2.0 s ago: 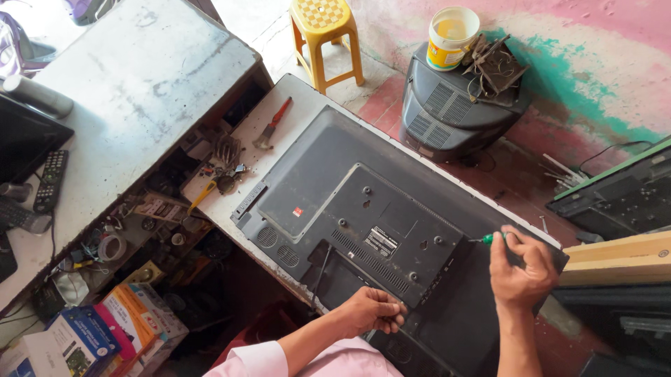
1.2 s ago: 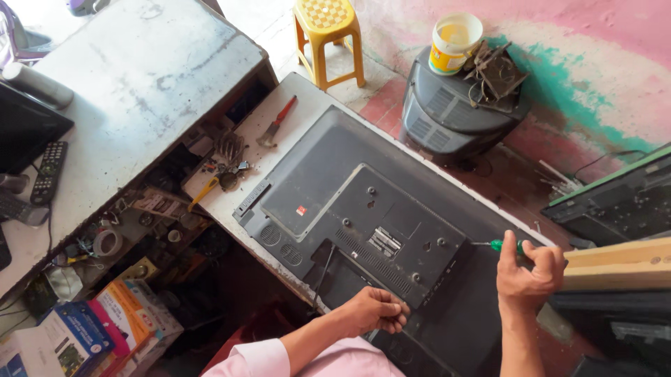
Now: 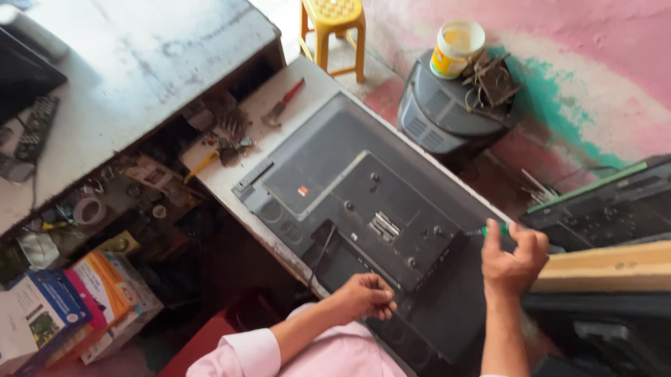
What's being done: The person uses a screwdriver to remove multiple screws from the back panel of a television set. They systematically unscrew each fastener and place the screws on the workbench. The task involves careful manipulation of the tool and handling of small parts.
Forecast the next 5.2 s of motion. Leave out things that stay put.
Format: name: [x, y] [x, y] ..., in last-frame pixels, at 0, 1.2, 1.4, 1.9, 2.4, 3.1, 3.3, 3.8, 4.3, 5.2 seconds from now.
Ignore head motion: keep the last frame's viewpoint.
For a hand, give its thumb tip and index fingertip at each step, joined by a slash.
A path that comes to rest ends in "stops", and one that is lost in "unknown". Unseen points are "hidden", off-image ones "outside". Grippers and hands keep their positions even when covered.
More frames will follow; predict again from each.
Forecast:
green-handled screwdriver: [486, 231] [471, 314] [470, 305] [464, 293] [458, 287] [489, 295] [500, 297] [481, 284] [477, 283] [471, 275]
left hand: [392, 292]/[390, 292] [410, 287]/[413, 291] [411, 278]/[414, 281] [409, 272]/[412, 273] [410, 266]/[413, 268] [401, 285]/[410, 282] [377, 295]/[388, 290] [372, 295]/[381, 293] [375, 293]/[376, 296] [377, 296]/[382, 300]
right hand: [495, 222]/[509, 236] [484, 313]/[519, 318] [490, 292]/[523, 295] [448, 265]/[428, 264] [446, 265]/[424, 264] [498, 292]/[543, 300] [505, 298]/[549, 305] [479, 282]/[512, 278] [474, 282]/[505, 276] [479, 277]/[498, 279]

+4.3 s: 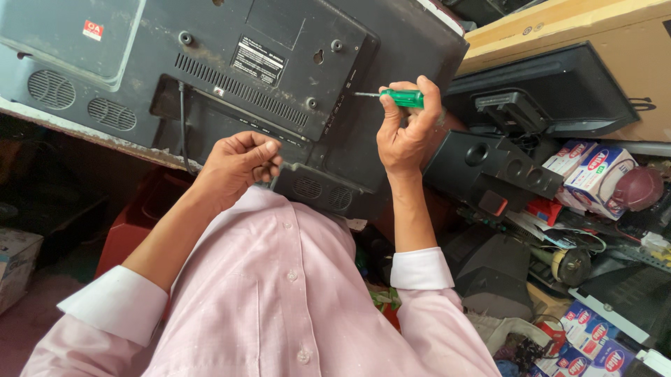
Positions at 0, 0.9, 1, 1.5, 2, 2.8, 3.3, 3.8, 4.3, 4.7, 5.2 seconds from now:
green-handled screwdriver: [388, 96] [381, 88] [379, 86] [370, 82] [369, 79] [375, 73] [380, 78] [375, 73] [376, 72] [374, 73] [374, 86]
left hand: [270, 144]/[274, 147] [275, 147]/[284, 147] [277, 145]/[285, 145] [276, 139]/[285, 138] [265, 154]/[274, 152] [257, 157]/[267, 157] [260, 156]/[267, 156] [260, 152]/[267, 152] [254, 151]/[261, 151] [256, 153]/[263, 153] [231, 149]/[237, 148]
right hand: [385, 96]/[422, 78] [390, 89]/[413, 85] [391, 86]/[411, 84] [379, 71]/[399, 85] [385, 70]/[400, 88] [386, 68]/[401, 84] [391, 60]/[411, 84] [388, 62]/[398, 82] [387, 48]/[407, 69] [385, 54]/[402, 66] unknown

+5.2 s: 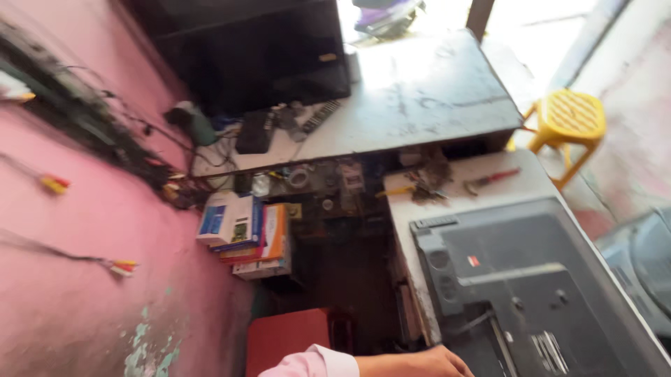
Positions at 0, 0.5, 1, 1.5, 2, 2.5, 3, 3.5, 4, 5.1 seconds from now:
green-handled screwdriver: outside outside outside outside [560, 374] [597, 338] [572, 287] [557, 280] [556, 271] [560, 274]
left hand: outside outside outside [507, 373]/outside [491, 347]/[497, 353] [495, 325]/[503, 333] [480, 318]/[489, 327] [485, 311]/[490, 320] [483, 308]/[490, 318] [480, 305]/[487, 314]

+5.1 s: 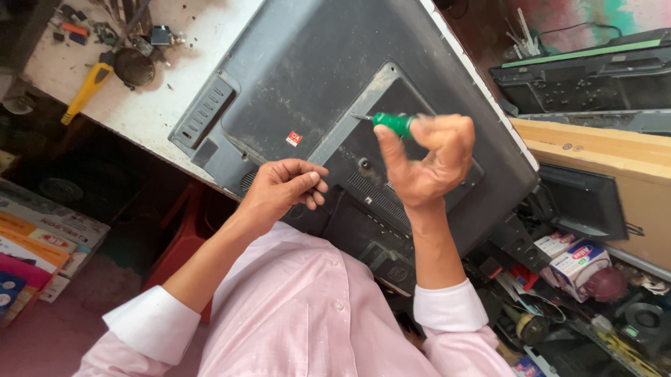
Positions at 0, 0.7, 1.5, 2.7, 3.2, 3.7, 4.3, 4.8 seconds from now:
green-handled screwdriver: [385, 120] [390, 124] [364, 131] [385, 137] [380, 144] [390, 147] [425, 214] [461, 214]
left hand: [313, 174]/[324, 174] [306, 183]/[317, 180] [279, 190]/[283, 190] [306, 180]/[313, 180] [303, 187]/[309, 185] [299, 195]/[309, 192] [324, 162]/[330, 156] [364, 166]/[369, 162]
right hand: [380, 126]/[413, 139] [374, 138]/[402, 145] [345, 155]/[354, 145] [357, 149]/[390, 156] [358, 146]/[383, 152] [372, 129]/[401, 146] [431, 213]/[499, 221] [463, 216]/[527, 229]

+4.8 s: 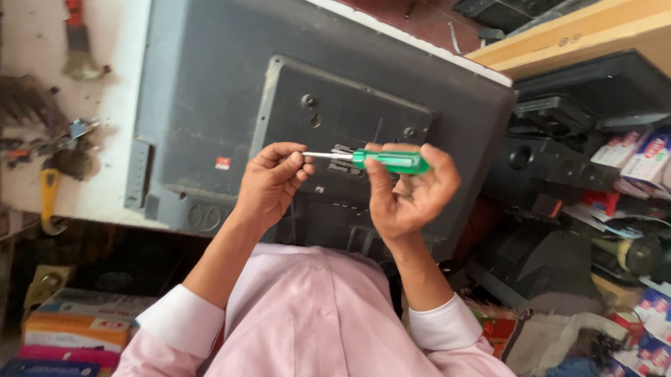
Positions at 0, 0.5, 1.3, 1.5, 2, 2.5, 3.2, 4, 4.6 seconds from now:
green-handled screwdriver: [363, 159] [432, 119] [393, 82] [395, 77] [394, 84] [386, 82] [381, 78] [378, 63] [378, 62]
left hand: [297, 155]/[300, 149] [337, 153]/[339, 137] [299, 162]/[311, 163] [294, 162]/[306, 170] [289, 174]/[297, 172] [290, 177]/[288, 180] [281, 172]/[277, 174] [284, 161]/[279, 165] [285, 162]/[281, 165]
right hand: [373, 161]/[428, 145] [433, 127]/[484, 113] [382, 89]/[417, 52] [407, 81]/[424, 47] [396, 76]/[422, 87] [391, 81]/[415, 91] [387, 55]/[411, 75] [396, 53]/[411, 63] [392, 54]/[407, 69]

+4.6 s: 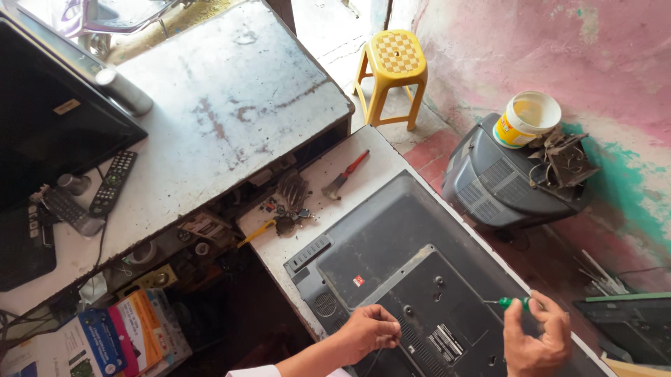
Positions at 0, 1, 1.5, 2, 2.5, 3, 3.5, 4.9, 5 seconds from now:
green-handled screwdriver: [506, 303] [505, 301] [508, 306] [517, 322] [480, 321] [472, 312] [470, 262] [457, 252] [455, 248]
left hand: [396, 324]/[391, 324] [401, 321]/[396, 318] [398, 320]/[396, 319] [421, 308]/[424, 309] [420, 308]/[424, 309] [418, 305]/[422, 306] [407, 288]/[409, 286] [373, 292]/[377, 291] [373, 292]/[378, 291]
right hand: [520, 304]/[529, 320] [523, 279]/[535, 281] [518, 271]/[547, 274] [523, 324]/[579, 333] [488, 321]/[534, 325] [481, 314]/[522, 309] [473, 267]/[502, 257] [461, 243]/[482, 257] [462, 246]/[482, 255]

